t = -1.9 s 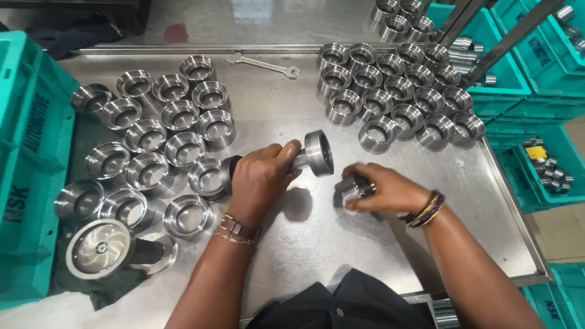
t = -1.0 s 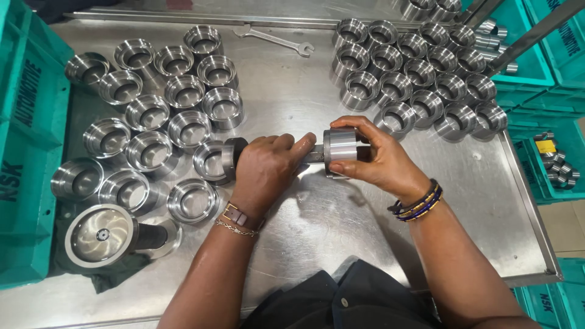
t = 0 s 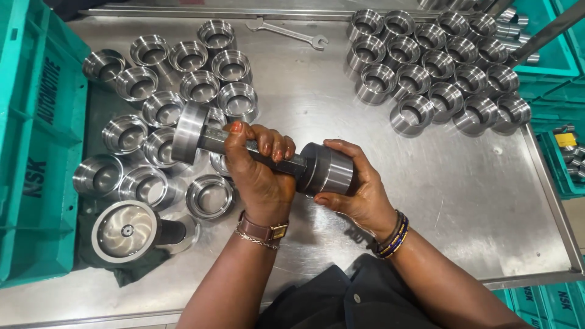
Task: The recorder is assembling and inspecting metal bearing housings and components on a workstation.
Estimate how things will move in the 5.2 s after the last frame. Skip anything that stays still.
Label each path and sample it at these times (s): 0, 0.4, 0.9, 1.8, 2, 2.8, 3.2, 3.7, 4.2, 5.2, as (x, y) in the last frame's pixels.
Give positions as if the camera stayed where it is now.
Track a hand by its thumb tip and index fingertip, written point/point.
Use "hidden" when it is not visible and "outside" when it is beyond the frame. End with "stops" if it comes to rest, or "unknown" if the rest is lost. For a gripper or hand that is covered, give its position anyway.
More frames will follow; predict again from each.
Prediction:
double-ended metal plug gauge: (249, 153) (217, 133) (218, 144) (296, 161) (299, 164) (299, 165) (250, 156) (247, 160) (242, 143) (292, 167)
steel bearing housing: (333, 171) (379, 140) (372, 118) stops
steel bearing housing: (220, 162) (245, 165) (275, 169) (396, 170) (389, 164) (400, 168) (351, 182) (331, 177) (403, 155) (425, 155)
steel bearing housing: (209, 196) (209, 196) (209, 196) (209, 196) (209, 196) (209, 196) (209, 196) (209, 196) (209, 196) (380, 192)
left hand: (236, 127)/(249, 138) (235, 113)/(226, 113) (248, 131)/(238, 123) (317, 163)/(313, 154) (323, 169)/(317, 159) (322, 161)/(315, 158) (246, 130)/(248, 138) (240, 134)/(244, 141) (273, 137)/(276, 127) (311, 162)/(308, 155)
right hand: (317, 201)/(326, 145) (359, 160)/(379, 119) (283, 199)/(285, 174) (380, 189)/(381, 138) (369, 192)/(370, 137) (377, 199)/(385, 139) (337, 208)/(339, 154) (317, 210)/(328, 153) (384, 167)/(407, 140) (367, 218)/(365, 175)

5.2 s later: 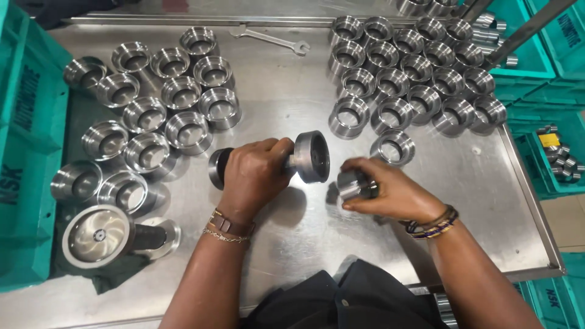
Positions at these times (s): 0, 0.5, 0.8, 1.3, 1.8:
double-ended metal plug gauge: (271, 163) (275, 168) (275, 168) (271, 164) (237, 159)
steel bearing housing: (356, 185) (340, 163) (339, 165) (405, 156) (322, 178)
left hand: (290, 158)/(287, 151) (297, 169)/(294, 161) (298, 167)/(296, 163) (290, 159)/(292, 155) (222, 130)/(226, 142)
right hand: (348, 212)/(345, 170) (334, 198)/(334, 142) (331, 200)/(330, 145) (370, 194)/(392, 132) (311, 210)/(316, 155)

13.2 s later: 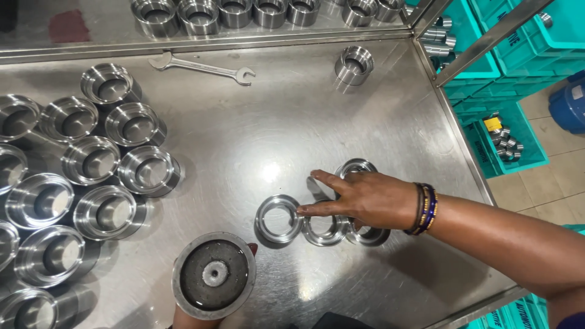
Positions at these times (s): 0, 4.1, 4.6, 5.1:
double-ended metal plug gauge: (216, 276) hidden (245, 252) (236, 220)
steel bearing housing: (149, 171) (149, 171) (145, 163) (313, 226)
steel bearing housing: (353, 67) (279, 10) (265, 3) (265, 3)
right hand: (353, 213)/(295, 215) (282, 30)/(287, 18) (186, 184)/(168, 165) (304, 243)/(296, 197)

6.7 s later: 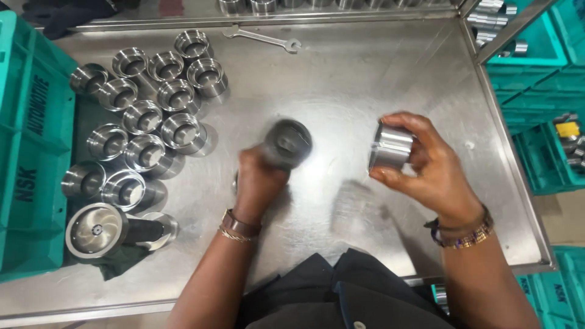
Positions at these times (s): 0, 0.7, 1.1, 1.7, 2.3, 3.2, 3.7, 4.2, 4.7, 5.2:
double-ended metal plug gauge: (277, 154) (240, 161) (222, 157) (248, 155) (270, 167) (272, 173) (278, 172) (248, 162) (228, 159) (251, 161)
steel bearing housing: (391, 148) (314, 173) (366, 107) (390, 85) stops
steel bearing housing: (207, 78) (207, 78) (207, 78) (270, 119) (345, 158) (325, 163) (343, 165) (318, 169) (350, 137) (365, 98)
left hand: (278, 160)/(279, 152) (221, 131)/(226, 148) (230, 129)/(226, 140) (273, 154)/(260, 142) (286, 159)/(286, 156) (294, 166)/(295, 163) (296, 165)/(298, 156) (219, 130)/(228, 147) (231, 131)/(229, 140) (275, 162)/(257, 147)
right hand: (368, 179)/(374, 125) (308, 200)/(312, 151) (351, 125)/(364, 90) (279, 148)/(280, 124) (337, 179)/(334, 142) (322, 195)/(319, 146) (336, 192)/(339, 142) (310, 195)/(310, 149) (340, 152)/(360, 113) (210, 130)/(197, 97)

